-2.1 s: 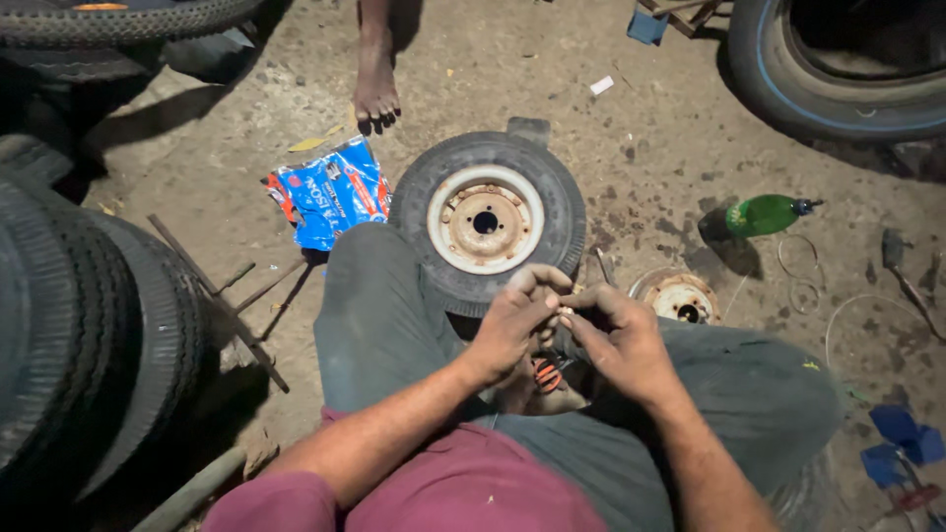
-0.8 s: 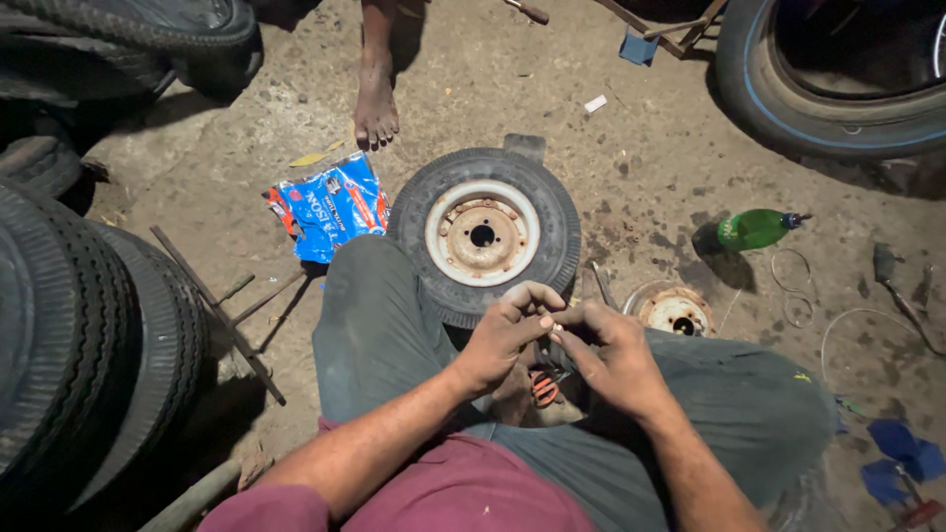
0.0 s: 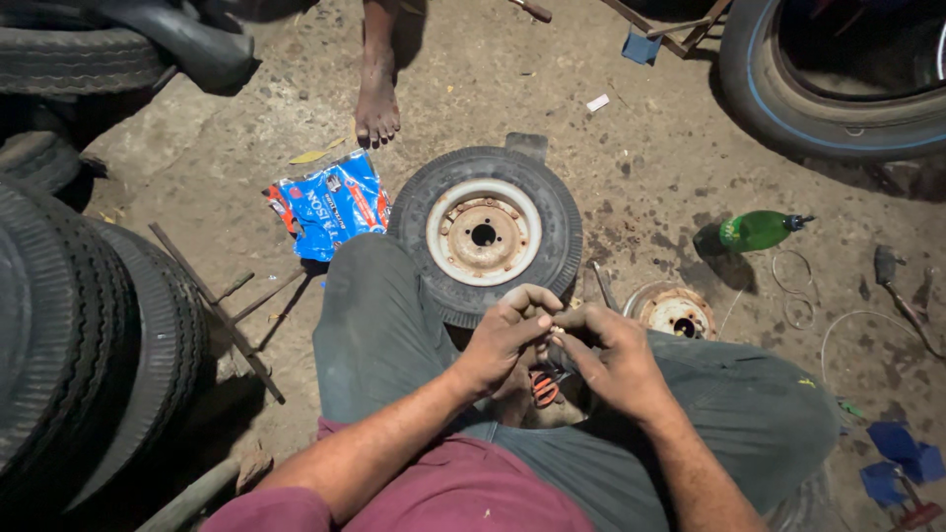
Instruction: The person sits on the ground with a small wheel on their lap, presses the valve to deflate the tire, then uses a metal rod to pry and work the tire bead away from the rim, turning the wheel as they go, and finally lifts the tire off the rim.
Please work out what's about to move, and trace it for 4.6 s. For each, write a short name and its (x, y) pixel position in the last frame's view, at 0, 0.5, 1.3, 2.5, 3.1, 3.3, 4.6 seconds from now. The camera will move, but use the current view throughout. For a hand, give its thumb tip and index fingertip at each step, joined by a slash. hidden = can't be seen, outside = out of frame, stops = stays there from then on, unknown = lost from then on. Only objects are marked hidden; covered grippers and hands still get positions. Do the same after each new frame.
left hand: (547, 315)/(556, 311) (542, 307)/(554, 316) (543, 317)/(553, 317) (544, 332)/(551, 326) (545, 334)/(553, 327) (544, 345)/(551, 334) (548, 341)/(547, 324)

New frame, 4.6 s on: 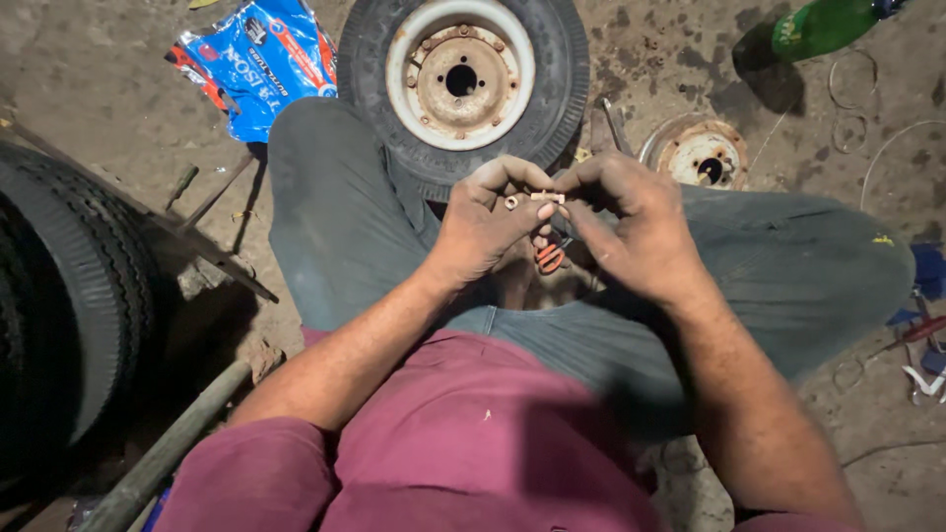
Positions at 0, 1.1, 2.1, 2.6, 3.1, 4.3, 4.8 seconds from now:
small wheel with black tire and white rim: (461, 80) (462, 76) (495, 92) (510, 109) (460, 63) (350, 52) (319, 67)
small metal bolt: (547, 197) (729, 145) (686, 68) (614, 29) outside hidden (328, 28)
left hand: (546, 204)/(545, 183) (478, 96)/(475, 92) (482, 87)/(481, 109) (517, 97)/(514, 123) (467, 49)/(427, 14) outside outside
right hand: (570, 203)/(568, 185) (739, 159)/(759, 140) (690, 83)/(701, 72) (629, 30)/(623, 37) outside (355, 16)/outside (332, 23)/(322, 8)

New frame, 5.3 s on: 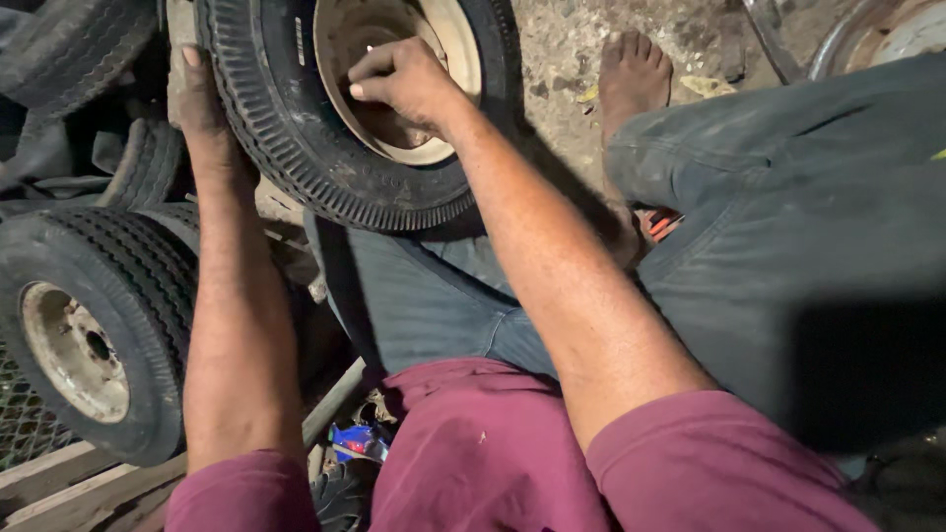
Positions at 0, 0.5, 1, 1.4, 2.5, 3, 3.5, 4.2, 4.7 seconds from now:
small wheel with black tire and white rim: (361, 86) (368, 61) (369, 63) (375, 57) (384, 49) (428, 24) (477, 98) (466, 93) (466, 99)
left hand: (176, 47)/(219, 16) (195, 38)/(242, 31) (224, 22)/(269, 43) outside/(295, 43) outside/(303, 33) (382, 3)/outside (404, 33)/(446, 14) (371, 30)/(432, 11) (369, 28)/(436, 12)
right hand: (348, 90)/(345, 73) (344, 94)/(341, 71) (352, 73)/(352, 58) (372, 61)/(377, 58) (397, 52)/(400, 57) outside/(469, 3) (515, 8)/(517, 40) (510, 38)/(509, 66) (506, 44)/(508, 64)

